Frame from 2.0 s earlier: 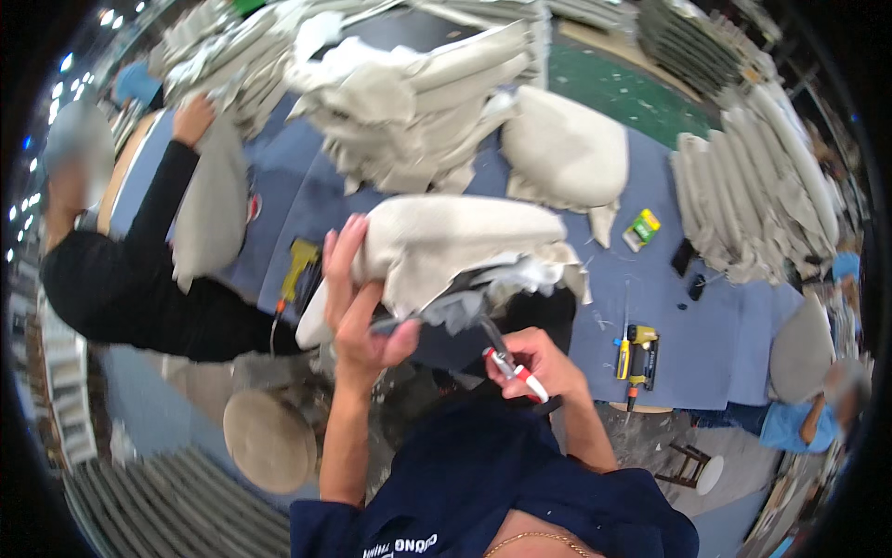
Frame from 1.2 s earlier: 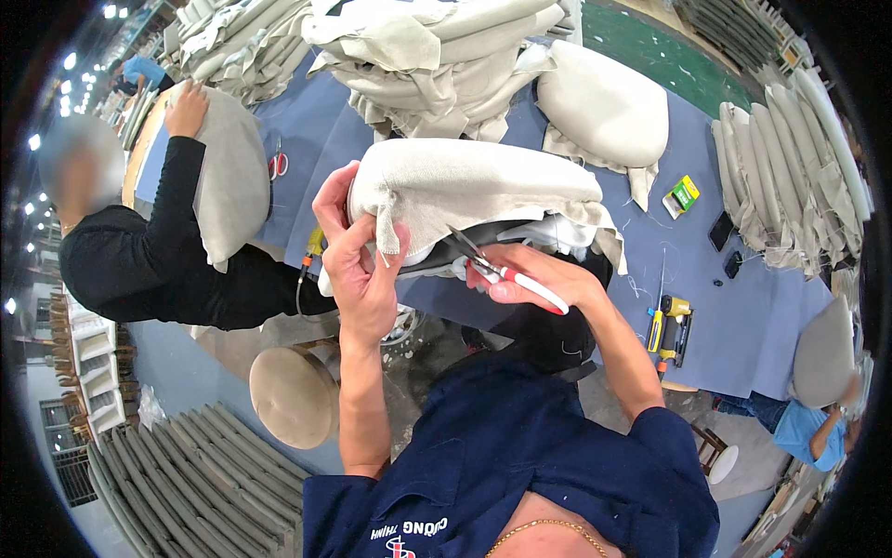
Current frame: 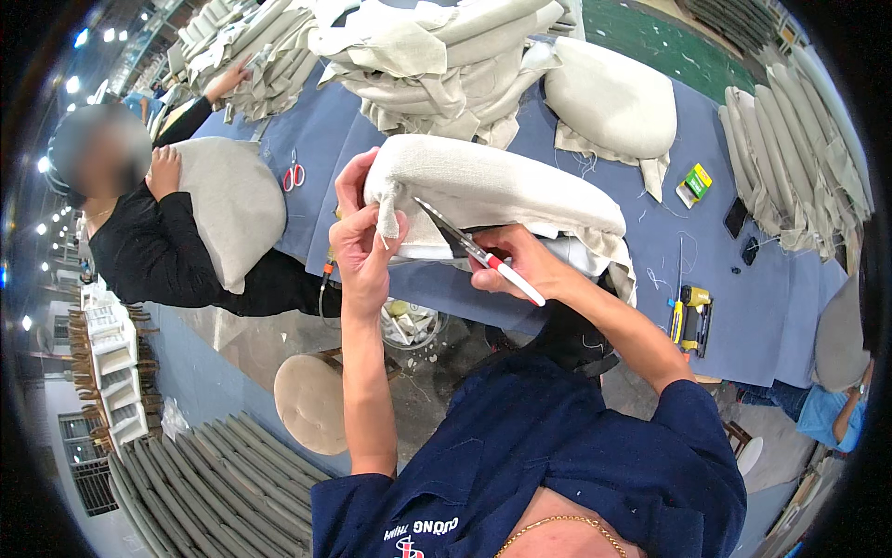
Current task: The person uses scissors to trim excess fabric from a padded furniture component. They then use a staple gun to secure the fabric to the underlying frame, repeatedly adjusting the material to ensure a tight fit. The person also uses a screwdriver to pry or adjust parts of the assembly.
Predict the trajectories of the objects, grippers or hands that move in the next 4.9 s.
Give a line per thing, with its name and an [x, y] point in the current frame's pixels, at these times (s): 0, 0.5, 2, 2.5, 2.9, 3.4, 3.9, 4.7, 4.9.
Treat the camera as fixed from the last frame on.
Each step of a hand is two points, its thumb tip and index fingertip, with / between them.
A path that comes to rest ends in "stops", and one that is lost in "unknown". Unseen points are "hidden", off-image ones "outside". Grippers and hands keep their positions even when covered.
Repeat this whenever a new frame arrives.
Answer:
beige padded chair cushion: [495, 191] [497, 188] [456, 197] [466, 198] [444, 186] [465, 196] [493, 227] [433, 218] [434, 226]
red and white scissors: [481, 254] [483, 249] [527, 250] [602, 156] [572, 130] [579, 159] [664, 252] [661, 271] [659, 266]
small beige fabric scrap: [387, 216] [402, 202] [416, 215] [415, 286] hidden hidden hidden hidden hidden
left hand: [404, 221]/[410, 202] [420, 215]/[423, 209] [430, 244]/[427, 236] [415, 296]/[413, 292] [354, 328]/[356, 338] [406, 169]/[381, 140] [327, 145]/[334, 124] [358, 132]/[376, 116] [383, 128]/[397, 116]
right hand: [468, 282]/[489, 275] [460, 272]/[497, 273] [507, 265]/[520, 274] [582, 152]/[573, 163] [550, 128]/[548, 140] [549, 158]/[560, 156] [651, 258]/[659, 262] [636, 283]/[641, 284] [644, 284]/[647, 285]

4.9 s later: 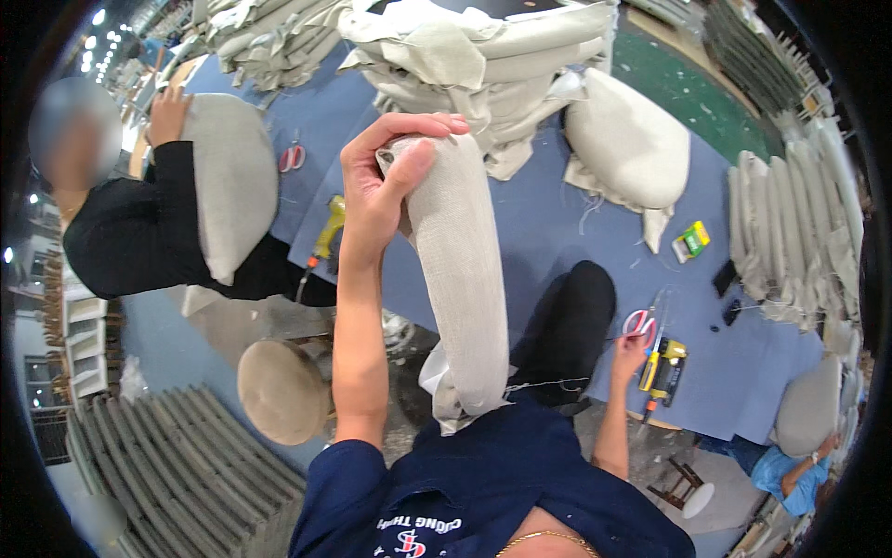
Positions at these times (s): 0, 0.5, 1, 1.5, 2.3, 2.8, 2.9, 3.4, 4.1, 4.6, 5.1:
beige padded chair cushion: [460, 265] [516, 283] [501, 292] [512, 304] [521, 318] [524, 314] [522, 307] [518, 319] [512, 305] [501, 293] [466, 288]
long thin metal needle: hidden [652, 345] [608, 295] [579, 250] [584, 280] [573, 268] [587, 272] [576, 263] [560, 230] [569, 254] hidden
left hand: [430, 147]/[446, 135] [550, 164]/[549, 148] [510, 166]/[508, 149] [528, 165]/[516, 154] [540, 169]/[532, 160] [530, 169]/[520, 159] [523, 165]/[515, 158] [527, 166]/[520, 162] [500, 160]/[494, 154] [496, 172]/[487, 156] [475, 166]/[446, 138]
right hand: [627, 334]/[630, 335] [645, 313]/[642, 307] [623, 250]/[637, 207] [556, 248]/[564, 245] [538, 242]/[551, 262] [533, 244]/[541, 257] [551, 245]/[557, 257] [532, 232]/[542, 257] [524, 212]/[537, 216] [538, 250]/[546, 248] [627, 322]/[625, 327]

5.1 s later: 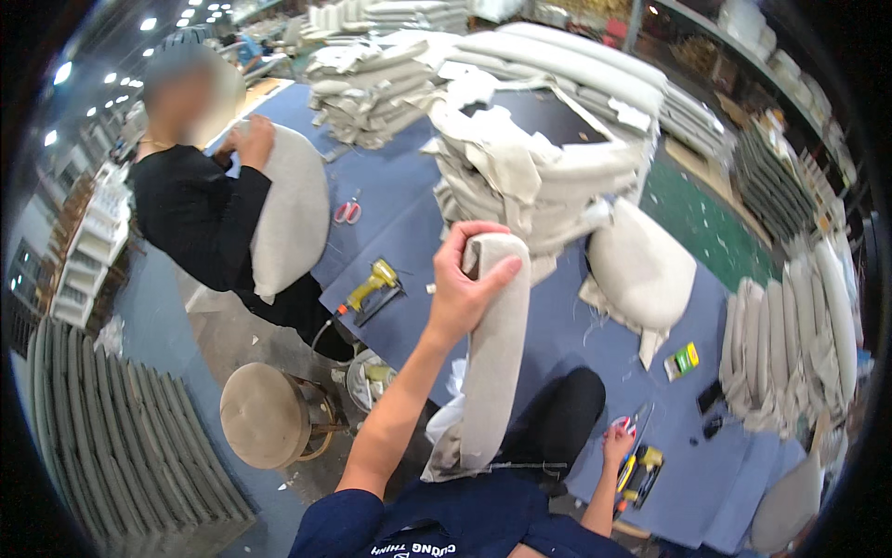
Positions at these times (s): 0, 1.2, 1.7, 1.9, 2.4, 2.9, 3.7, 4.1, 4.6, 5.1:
beige padded chair cushion: [491, 349] [504, 369] [520, 348] [538, 355] [522, 361] [540, 381] [595, 385] [588, 370] [578, 368] [570, 367]
left hand: [517, 260]/[500, 235] [428, 373]/[423, 337] [484, 388]/[478, 339] [476, 389]/[469, 337] [462, 393]/[458, 341] [494, 429]/[507, 351] [545, 431]/[564, 412] [542, 422]/[563, 399] [529, 426]/[555, 407] [531, 424]/[546, 411]
right hand: [610, 425]/[607, 430] [592, 388]/[597, 360] [647, 460]/[677, 414] [694, 491]/[721, 541] [665, 536]/outside [618, 354]/[620, 324] [551, 438]/[575, 429] [547, 436]/[565, 426] [547, 439]/[558, 431] [533, 427]/[555, 417]

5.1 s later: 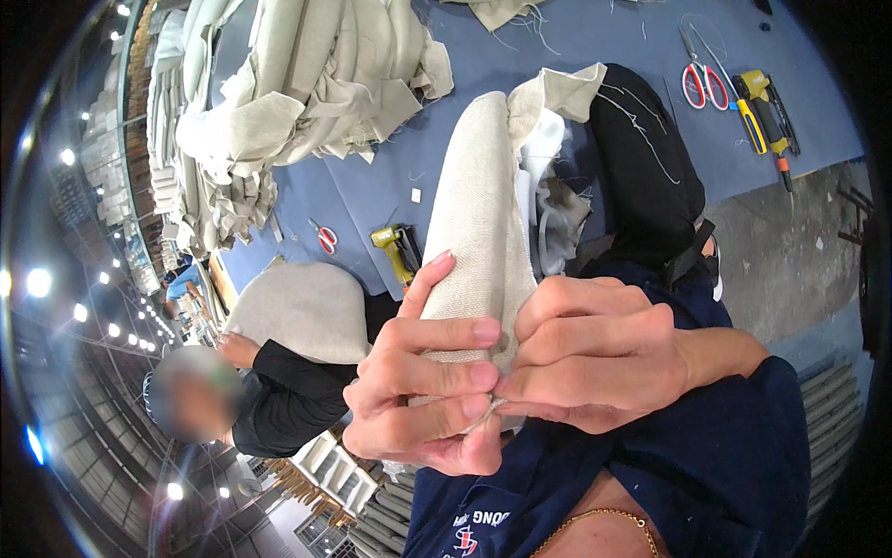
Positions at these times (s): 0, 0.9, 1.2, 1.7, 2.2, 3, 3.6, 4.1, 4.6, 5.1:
beige padded chair cushion: [477, 251] [446, 254] [448, 258] [449, 264] [415, 279] [454, 325] [451, 329] [435, 330] [366, 86] [379, 68]
left hand: [491, 408]/[471, 407] [466, 403]/[431, 404] [469, 408]/[440, 411] [475, 421]/[439, 429] [485, 377]/[474, 395] [568, 297]/[523, 286] [559, 262]/[522, 241] [477, 203]/[423, 178] [361, 127]/[328, 79] [345, 120]/[301, 80]
right hand: [500, 406]/[505, 381] [497, 409]/[490, 373] [496, 404]/[498, 374] [475, 399]/[471, 370] [487, 364]/[492, 339] [591, 190]/[591, 177] [588, 191]/[573, 156] [480, 206]/[503, 173] [383, 138]/[444, 126] [365, 118]/[406, 121]

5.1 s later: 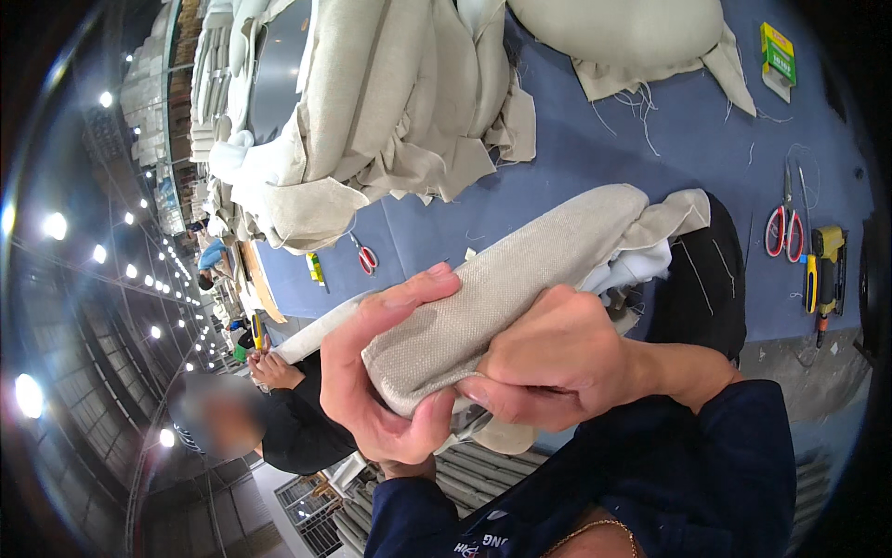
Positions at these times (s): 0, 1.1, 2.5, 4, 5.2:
beige padded chair cushion: [495, 293] [509, 342] [515, 322] [512, 314] [474, 379]
yellow and black pneumatic staple gun: [828, 268] [828, 268] [854, 247] [746, 214] [839, 324]
left hand: [450, 383]/[391, 296] [616, 263]/[563, 189] [642, 139]/[579, 22] [615, 152]/[580, 50] [630, 288]/[604, 253]
right hand: [473, 385]/[513, 390] [692, 192]/[686, 204] [849, 220]/[856, 214] [707, 209]/[726, 166] [806, 242]/[811, 242]

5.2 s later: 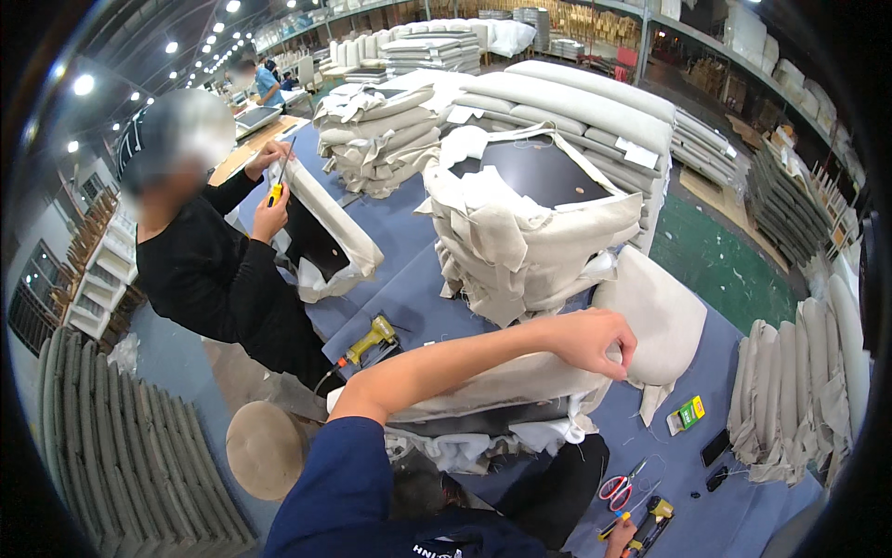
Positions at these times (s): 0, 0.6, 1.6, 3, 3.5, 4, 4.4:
beige padded chair cushion: [481, 391] [468, 435] [431, 481] [425, 504] [420, 500] [424, 504] [425, 506]
yellow and blue screwdriver: [615, 526] [677, 461] [590, 439] [584, 460] [644, 478] [599, 473] [637, 483]
left hand: [622, 375]/[614, 367] [608, 402]/[598, 400] [546, 403]/[551, 374] [514, 415]/[525, 406] [514, 410]/[523, 406] [536, 432]/[545, 409] [542, 454]/[551, 429]
right hand: [617, 518]/[621, 521] [687, 460]/[685, 453] [627, 471]/[632, 444] [626, 492]/[628, 461] [652, 497]/[657, 471] [635, 500]/[640, 475] [664, 500]/[665, 470]

